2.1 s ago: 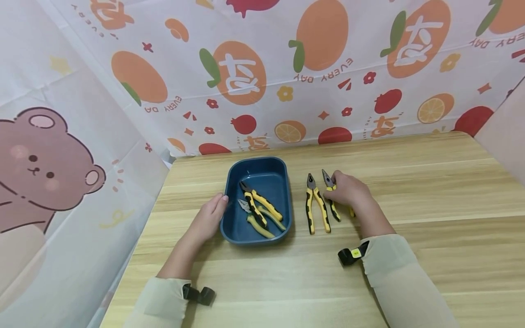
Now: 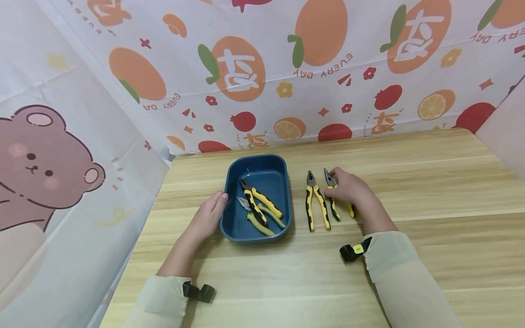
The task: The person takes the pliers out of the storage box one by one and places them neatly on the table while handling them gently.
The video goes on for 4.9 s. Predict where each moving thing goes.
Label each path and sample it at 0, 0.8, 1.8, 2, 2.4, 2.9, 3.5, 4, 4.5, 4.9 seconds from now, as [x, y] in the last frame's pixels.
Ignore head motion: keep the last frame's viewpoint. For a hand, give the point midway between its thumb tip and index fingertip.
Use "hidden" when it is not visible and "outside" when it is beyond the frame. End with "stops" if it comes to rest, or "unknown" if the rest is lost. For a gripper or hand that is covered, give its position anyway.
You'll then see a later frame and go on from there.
right hand: [315, 183] [314, 184] [313, 170] [310, 168] [295, 166] [265, 181] [246, 197] [240, 204] [236, 204] [234, 206]

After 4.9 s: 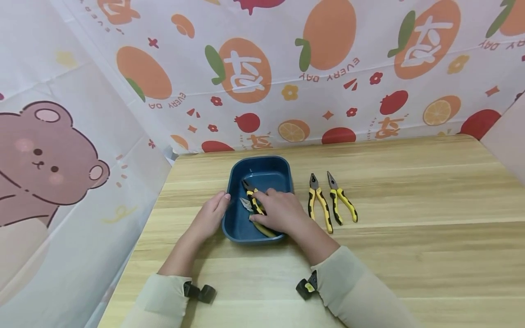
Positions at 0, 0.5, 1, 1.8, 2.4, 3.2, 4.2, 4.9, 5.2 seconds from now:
large yellow-black combination pliers: [258, 200] [258, 201] [258, 205] [258, 201] [266, 174] [341, 165] [366, 177] [365, 188] [365, 189]
right hand: [237, 207] [240, 206] [240, 207] [238, 199] [253, 174] [320, 154] [343, 166] [340, 181] [339, 182]

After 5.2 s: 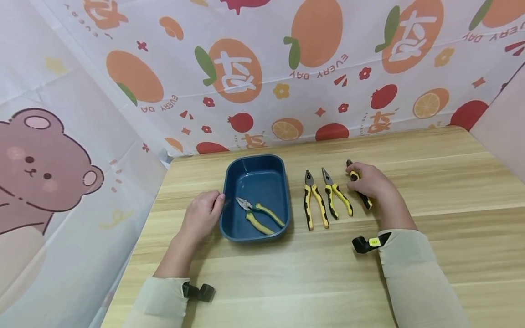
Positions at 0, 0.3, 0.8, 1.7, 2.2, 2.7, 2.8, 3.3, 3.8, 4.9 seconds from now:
right hand: [334, 177] [334, 179] [334, 180] [334, 182] [335, 183] [334, 181] [334, 179] [333, 174] [320, 173] [248, 203]

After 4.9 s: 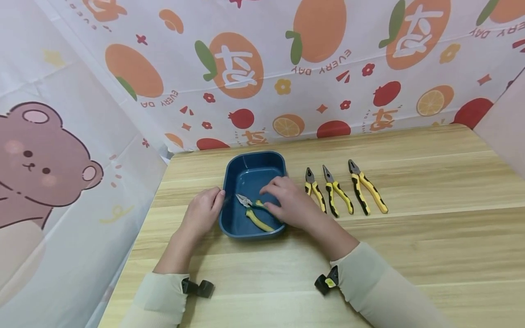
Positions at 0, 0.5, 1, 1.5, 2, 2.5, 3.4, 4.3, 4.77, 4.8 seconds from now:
green-yellow pliers: [256, 209] [256, 209] [256, 211] [255, 210] [254, 211] [253, 204] [258, 187] [278, 168] [309, 166] [312, 166]
right hand: [248, 200] [232, 203] [232, 214] [235, 214] [231, 210] [231, 200] [234, 183] [254, 164] [285, 162] [287, 162]

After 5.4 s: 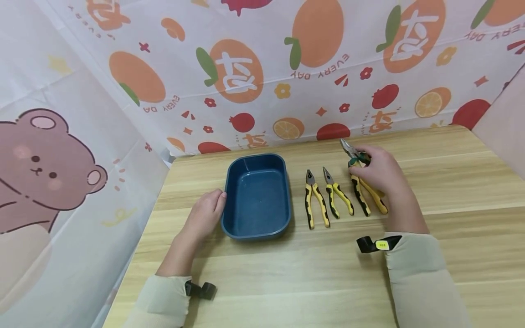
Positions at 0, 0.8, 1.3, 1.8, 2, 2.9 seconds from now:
green-yellow pliers: [360, 162] [386, 170] [387, 173] [387, 177] stops
right hand: [338, 158] [367, 168] [369, 172] [368, 177] stops

